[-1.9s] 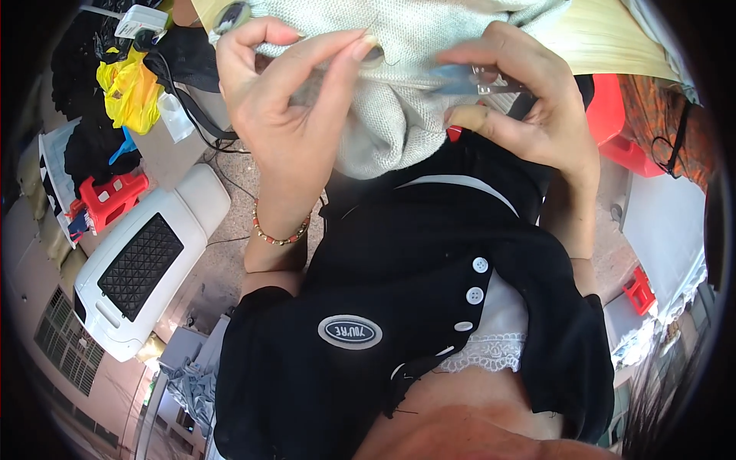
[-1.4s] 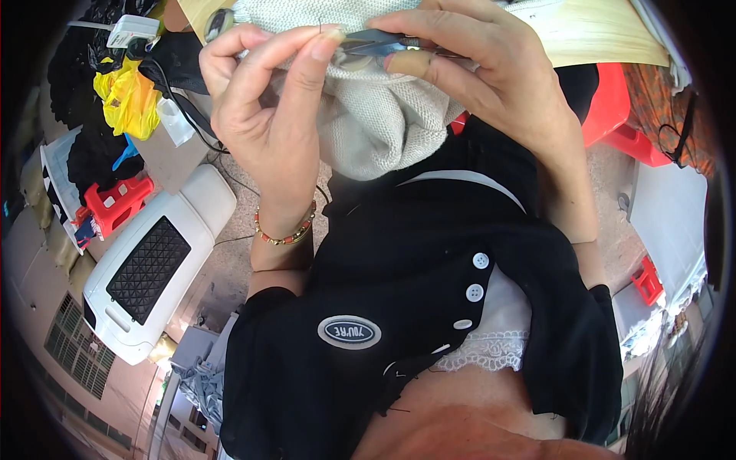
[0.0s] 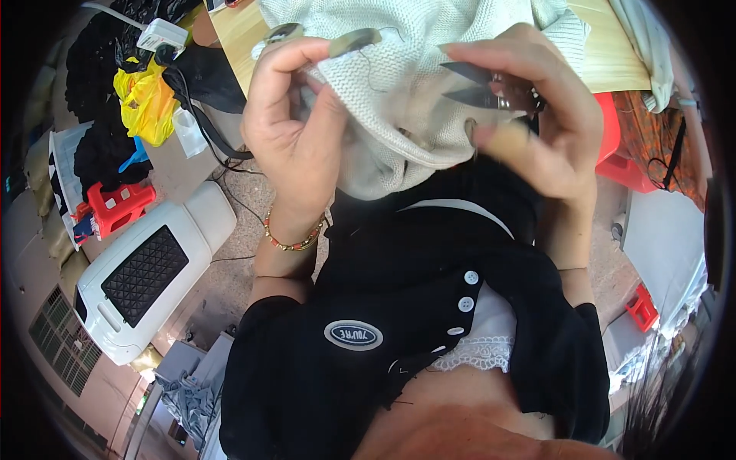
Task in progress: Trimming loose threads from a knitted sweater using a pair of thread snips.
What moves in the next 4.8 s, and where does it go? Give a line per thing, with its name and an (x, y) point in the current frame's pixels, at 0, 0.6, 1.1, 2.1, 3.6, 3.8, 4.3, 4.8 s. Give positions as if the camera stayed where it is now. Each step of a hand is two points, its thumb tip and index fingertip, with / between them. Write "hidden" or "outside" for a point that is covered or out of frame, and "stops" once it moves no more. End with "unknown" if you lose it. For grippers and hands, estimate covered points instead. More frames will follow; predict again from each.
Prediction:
metal thread snips: (492, 90) (448, 49) (444, 53) (450, 55) (472, 88) (462, 92) (457, 190) (473, 66)
left hand: (346, 73)/(324, 43) (368, 80)/(350, 45) (373, 81)/(363, 48) (376, 81)/(367, 49) (243, 38)/(226, 18) (287, 89)/(277, 40) (316, 83)/(303, 51) (356, 86)/(344, 43)
right hand: (467, 142)/(452, 70) (457, 79)/(432, 27) (454, 78)/(430, 26) (464, 88)/(439, 33) (459, 112)/(449, 62) (452, 109)/(438, 67) (445, 176)/(423, 141) (459, 103)/(443, 43)

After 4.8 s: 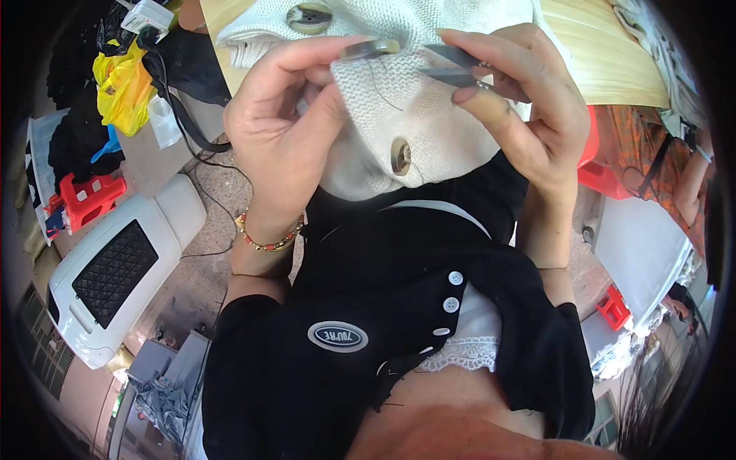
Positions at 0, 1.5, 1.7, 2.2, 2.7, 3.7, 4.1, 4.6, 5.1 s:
cream knitted cardigan sweater: (397, 83) (402, 93) (403, 94) (403, 94) (403, 97) (404, 97) (381, 94) (401, 103) (403, 104)
metal thread snips: (471, 69) (444, 63) (446, 65) (442, 60) (446, 67) (439, 67) (488, 70) (442, 85) (428, 71)
left hand: (350, 80)/(342, 35) (368, 89)/(370, 44) (367, 87)/(372, 45) (368, 88)/(373, 46) (375, 90)/(381, 50) (376, 85)/(391, 51) outside (318, 92)/(338, 59) (346, 84)/(365, 60)
right hand: (453, 105)/(444, 44) (454, 94)/(443, 37) (456, 95)/(445, 38) (446, 89)/(439, 35) (459, 93)/(442, 43) (458, 94)/(437, 49) (471, 95)/(469, 46) (438, 109)/(431, 61) (435, 98)/(424, 41)

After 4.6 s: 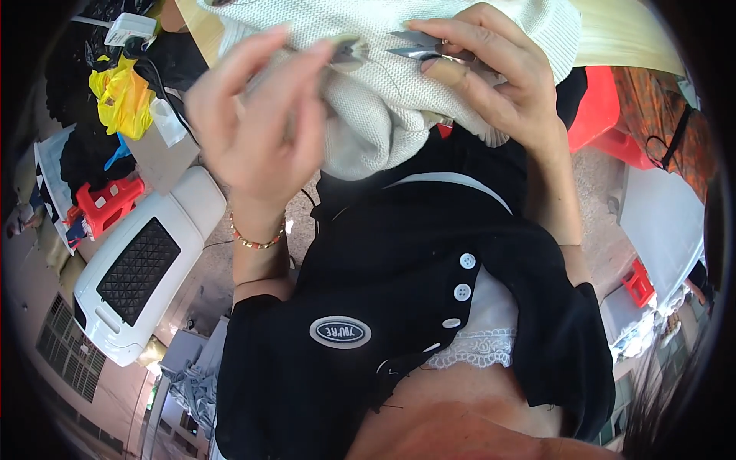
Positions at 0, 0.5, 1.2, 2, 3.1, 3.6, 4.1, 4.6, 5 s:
metal thread snips: (435, 47) (414, 33) (414, 25) (406, 36) (414, 30) (407, 30) (406, 28) (415, 29) (412, 27)
left hand: (300, 72)/(309, 34) (330, 59)/(342, 31) (330, 50)/(337, 30) (337, 48)/(334, 26) (344, 60)/(333, 32) (350, 60)/(336, 32) (352, 60)/(342, 34) (353, 58)/(345, 30) (354, 57)/(347, 29)
right hand: (435, 74)/(417, 22) (428, 62)/(403, 0) (427, 57)/outside (411, 65)/(385, 10) (423, 57)/(401, 4) (418, 59)/(392, 1) (419, 58)/(397, 0) (429, 59)/(401, 2) (425, 57)/(395, 0)

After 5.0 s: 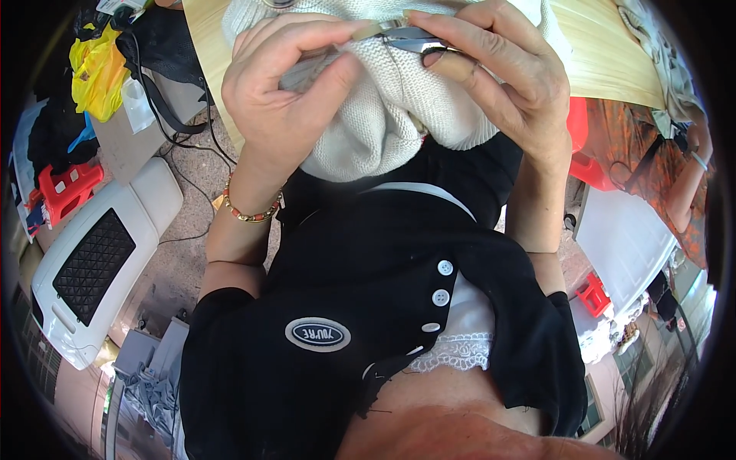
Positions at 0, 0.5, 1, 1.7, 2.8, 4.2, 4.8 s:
cream knitted cardigan sweater: (389, 75) (387, 74) (386, 67) (385, 59) (427, 30) (423, 55) (425, 58)
metal thread snips: (425, 41) (418, 41) (412, 38) (494, 55) (519, 47) (516, 51) (506, 46)
right hand: (430, 72)/(416, 12) (427, 71)/(413, 16) (422, 63)/(410, 12) (488, 78)/(491, 28) (523, 70)/(481, 45) (499, 76)/(515, 25) (496, 75)/(508, 25)

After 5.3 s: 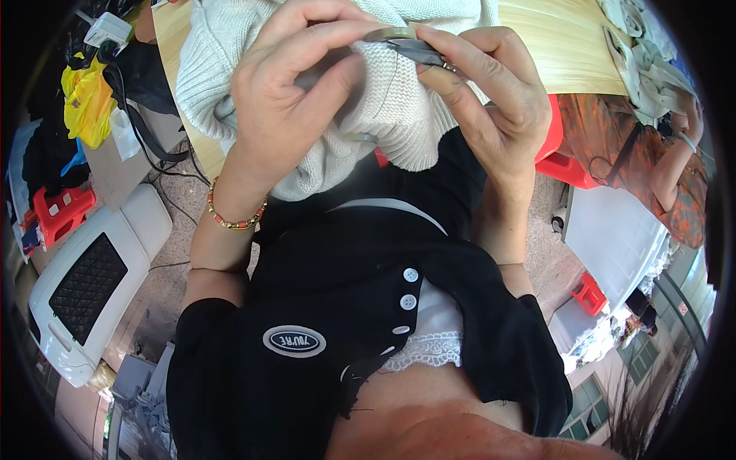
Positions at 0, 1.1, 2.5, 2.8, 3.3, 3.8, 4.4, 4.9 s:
cream knitted cardigan sweater: (366, 83) (351, 85) (354, 88) (353, 89) (352, 100) (354, 89) (340, 96) (337, 100)
metal thread snips: (428, 54) hidden (463, 126) (447, 123) (440, 119) (436, 111) (437, 115) (430, 108)
left hand: (348, 58)/(370, 30) (370, 99)/(402, 90) (370, 102)/(399, 83) (370, 106)/(392, 81) (367, 113)/(393, 84) (371, 106)/(394, 82) (378, 111)/(399, 90) (376, 120)/(390, 86)
right hand: (419, 80)/(420, 31) (430, 64)/(430, 22) (447, 149)/(454, 95) (437, 149)/(439, 103) (431, 148)/(436, 92) (433, 139)/(436, 83) (436, 140)/(438, 87) (430, 132)/(432, 87)

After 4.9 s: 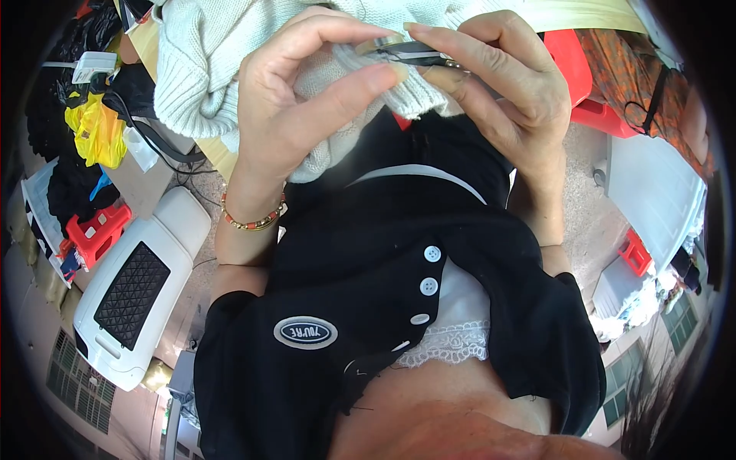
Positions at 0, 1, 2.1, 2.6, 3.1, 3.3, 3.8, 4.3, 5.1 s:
cream knitted cardigan sweater: (316, 67) (316, 69) (320, 65) (323, 69) (325, 69) (327, 68) (329, 58) outside outside
metal thread snips: (423, 53) (417, 51) (406, 49) (406, 55) (401, 54) (401, 52) (450, 20) (508, 58) (591, 49)
left hand: (363, 78)/(374, 39) (371, 77)/(381, 39) (391, 74)/(389, 38) (393, 77)/(391, 41) (391, 78)/(390, 45) (392, 78)/(392, 41) (394, 78)/(392, 31) (383, 92)/(404, 68) outside
right hand: (432, 81)/(417, 29) (429, 77)/(411, 29) (423, 73)/(405, 29) (426, 79)/(402, 34) (426, 74)/(404, 35) (423, 72)/(404, 34) (439, 48)/outside (450, 75)/(435, 54) (567, 30)/(556, 29)

